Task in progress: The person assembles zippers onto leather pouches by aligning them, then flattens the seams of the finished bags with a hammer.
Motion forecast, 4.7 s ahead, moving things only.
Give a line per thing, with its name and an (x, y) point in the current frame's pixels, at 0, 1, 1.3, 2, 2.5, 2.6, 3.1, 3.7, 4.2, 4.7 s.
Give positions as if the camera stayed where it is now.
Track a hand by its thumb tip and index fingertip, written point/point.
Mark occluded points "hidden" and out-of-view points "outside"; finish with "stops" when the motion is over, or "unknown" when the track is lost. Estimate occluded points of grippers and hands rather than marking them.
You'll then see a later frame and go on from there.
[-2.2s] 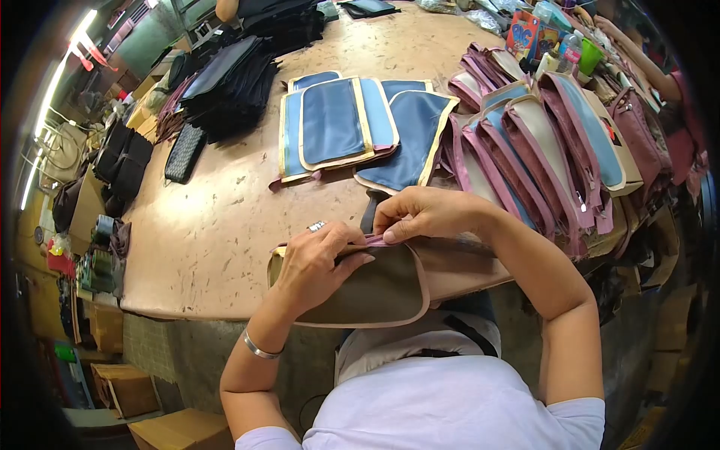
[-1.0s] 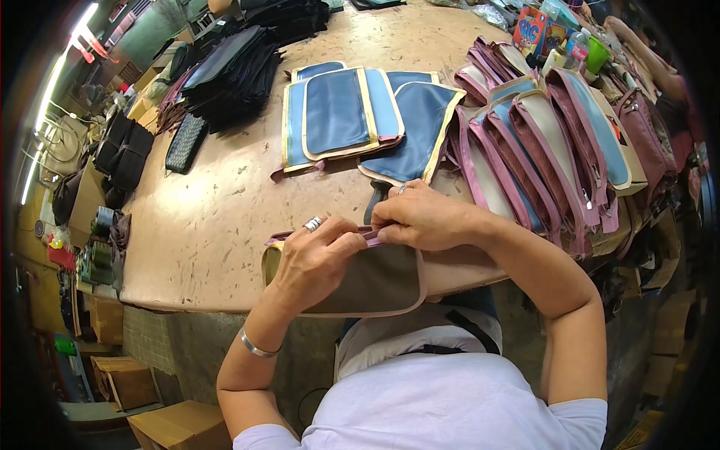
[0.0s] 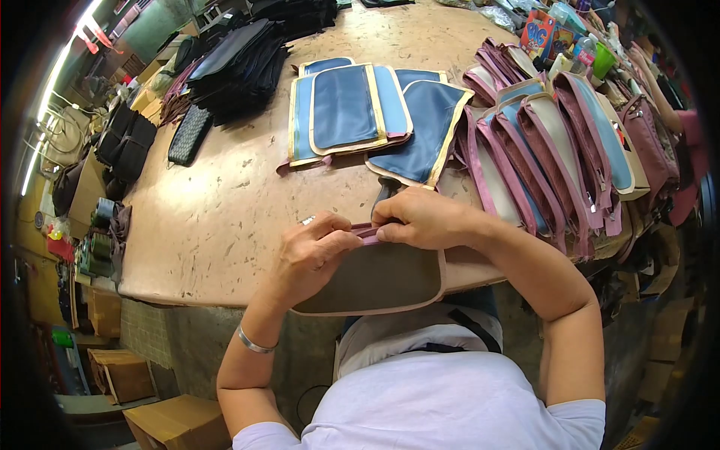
olive and cream pouch with pink zipper: (369, 273) (373, 273) (376, 278) (378, 275) (380, 281) (380, 281) (384, 283) (389, 285) (394, 279) (396, 284)
left hand: (343, 247)/(356, 241) (331, 254)/(336, 238) (327, 254)/(332, 237) (316, 249)/(323, 240) (318, 258)/(339, 248) (320, 256)/(340, 248) (326, 254)/(346, 246) (341, 249)/(350, 244) (337, 247)/(337, 237) (340, 253)/(341, 245)
right hand: (386, 235)/(382, 229) (385, 238)/(389, 232) (387, 239)/(390, 233) (392, 237)/(394, 229) (386, 243)/(386, 233) (386, 242)/(387, 233) (378, 243)/(381, 239) (370, 243)/(366, 238) (367, 240)/(369, 238) (357, 245)/(364, 237)

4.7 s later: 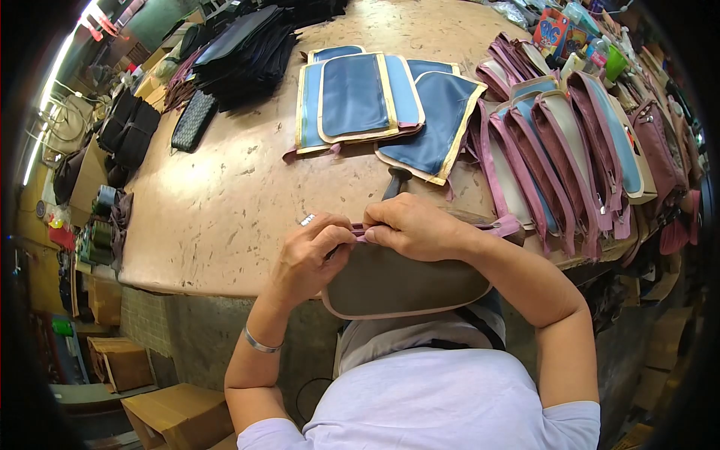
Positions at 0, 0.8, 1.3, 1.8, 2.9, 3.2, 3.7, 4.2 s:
olive and cream pouch with pink zipper: (405, 278) (400, 281) (402, 284) (410, 280) (330, 214) (319, 213) (309, 219) (322, 220)
hammer with wooden handle: (397, 182) (397, 182) (397, 182) (397, 182) (427, 214) (427, 189) (378, 200) (381, 218)
left hand: (348, 244)/(350, 236) (340, 234)/(344, 230) (353, 244)/(352, 233) (359, 246)/(345, 239) (304, 223)/(323, 195) (315, 226)/(341, 178) (315, 226)/(334, 181) (329, 212)/(339, 174)
right hand: (366, 237)/(373, 229) (359, 244)/(366, 237) (363, 242)/(364, 234) (397, 251)/(401, 242) (437, 226)/(425, 200) (428, 209)/(423, 185) (381, 217)/(379, 202) (387, 241)/(388, 223)

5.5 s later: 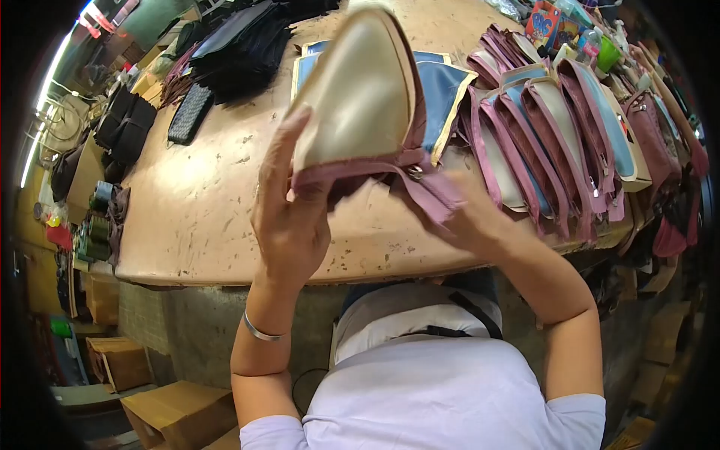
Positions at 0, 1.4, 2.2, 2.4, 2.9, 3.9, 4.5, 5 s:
olive and cream pouch with pink zipper: (360, 107) (307, 201) (304, 203) (302, 204) (309, 199) (556, 74) (585, 118) (585, 118)
hammer with wooden handle: (411, 191) (366, 167) (348, 201) (341, 215) (317, 261) (411, 203) stops
left hand: (317, 174)/(325, 148) (291, 216)/(319, 180) (303, 214)/(311, 183) (286, 205)/(310, 183) (264, 205)/(305, 183) (389, 197)/(400, 153) (428, 192)/(446, 173) (430, 188)/(446, 179)
right hand: (400, 199)/(395, 178) (375, 181)/(377, 168) (360, 214)/(358, 198) (351, 234)/(351, 217) (338, 269)/(336, 252) (608, 105)/(605, 83) (546, 134)/(551, 117) (486, 204)/(489, 189)

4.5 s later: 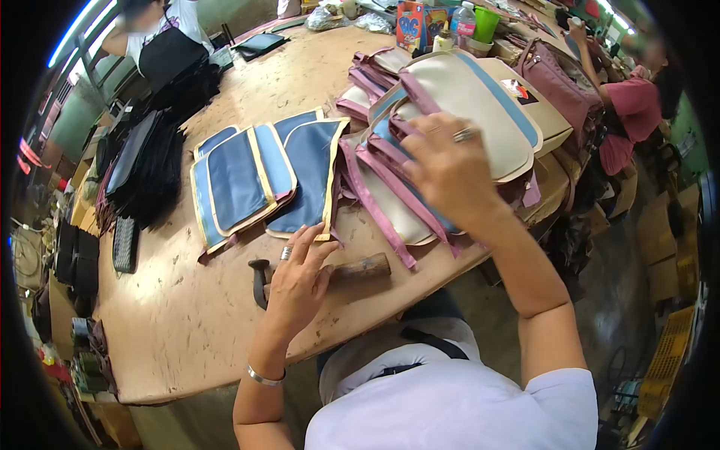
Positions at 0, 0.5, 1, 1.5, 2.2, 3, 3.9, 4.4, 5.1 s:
olive and cream pouch with pink zipper: (470, 110) (470, 110) (470, 110) (470, 110) (470, 110) (446, 133) (437, 154) (448, 149) (525, 98)
light blue pouch with cream trim: (504, 101) (504, 101) (504, 101) (504, 101) (504, 101) (484, 104) (471, 96) (509, 134) (543, 99)
left hand: (325, 268)/(333, 246) (329, 261)/(339, 248) (331, 262)/(337, 251) (343, 270)/(344, 259) (361, 267)/(366, 252) (428, 193)/(398, 174) (417, 181)/(418, 174) (430, 179)/(431, 173) (429, 193)/(416, 175)
right hand: (416, 164)/(414, 144) (381, 258)/(378, 244) (355, 235)/(351, 228) (354, 142)/(357, 139) (478, 151)/(482, 124) (493, 146)/(491, 130) (489, 155)/(475, 136) (482, 198)/(496, 151) (511, 139)/(522, 113)

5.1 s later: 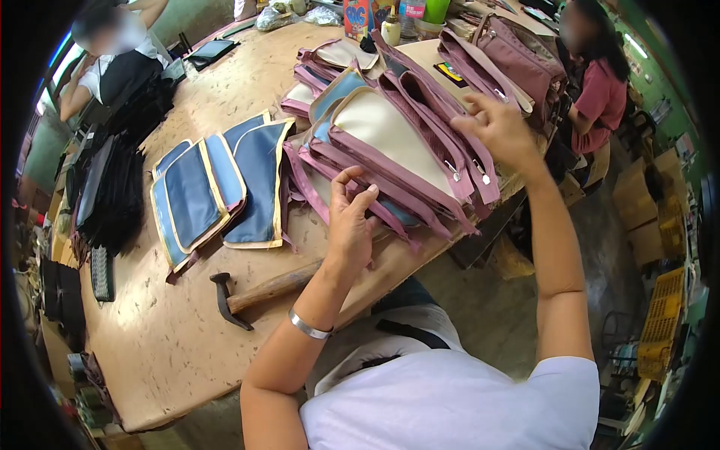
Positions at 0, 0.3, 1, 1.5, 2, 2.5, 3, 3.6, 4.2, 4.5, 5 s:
navy pouch with yellow trim: hidden hidden hidden hidden hidden (429, 58) (440, 94) (440, 94) (378, 165) (370, 193) (361, 222)
navy pouch with pink zipper: hidden hidden hidden hidden hidden (505, 122) (509, 113) (509, 113) (509, 113) (509, 113) (464, 120)
small bunch of pink-zippered pouches: (441, 121) (425, 111) (485, 64) (476, 75) (476, 75) hidden hidden hidden hidden hidden hidden
bunch of cream and blue zippered pouches: (391, 152) (391, 152) (391, 152) (376, 139) (369, 147) (459, 19) (500, 3) (470, 73) stops
left hand: (375, 187)/(360, 170) (381, 196)/(373, 166) (378, 198)/(368, 169) (352, 187)/(351, 177) (343, 192)/(343, 179) (327, 208)/(328, 198) (337, 211)/(337, 200) (346, 216)/(350, 206) (329, 197)/(334, 168) (339, 207)/(332, 180) (327, 225)/(329, 189)
right hand: (462, 119)/(473, 91) (442, 129)/(433, 92) (484, 70)/(488, 52) (398, 165)/(387, 127) (396, 167)/(376, 151) (516, 10)/outside outside (450, 96)/(456, 88) (393, 198)/(399, 190) (364, 243)/(364, 237) (423, 129)/(415, 117)

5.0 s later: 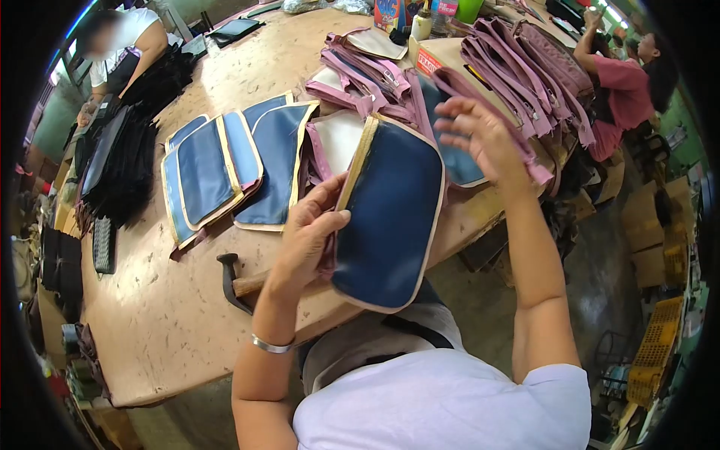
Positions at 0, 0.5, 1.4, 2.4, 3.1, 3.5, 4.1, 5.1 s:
navy pouch with yellow trim: (386, 214) (360, 225) (271, 182) (240, 190) (307, 208) (319, 218) (321, 209) (318, 221)
navy pouch with pink zipper: (495, 121) (491, 128) (547, 13) hidden hidden hidden hidden hidden
light blue pouch with pink zipper: (452, 148) (452, 148) (535, 6) hidden hidden hidden hidden hidden
cream and navy pouch with pink zipper: (338, 141) (338, 141) (338, 141) (398, 129) hidden hidden hidden hidden
bunch of cream pouches with pink zippers: (362, 74) (362, 74) (362, 74) (362, 74) (362, 74) (350, 64) (339, 56) (329, 55)
left hand: (349, 214)/(353, 176) (329, 219)/(328, 188) (235, 215)/(220, 179) (210, 217)/(190, 190) (268, 225)/(266, 181) (284, 227)/(285, 188) (293, 231)/(293, 190) (298, 235)/(298, 192)
right hand: (453, 126)/(445, 112) (509, 124)/(501, 92) (558, 52)/(544, 16) (427, 120)/(398, 90) (506, 55)/(494, 31) (374, 73)/(373, 66) (344, 99)/(352, 67) (374, 93)/(351, 69)

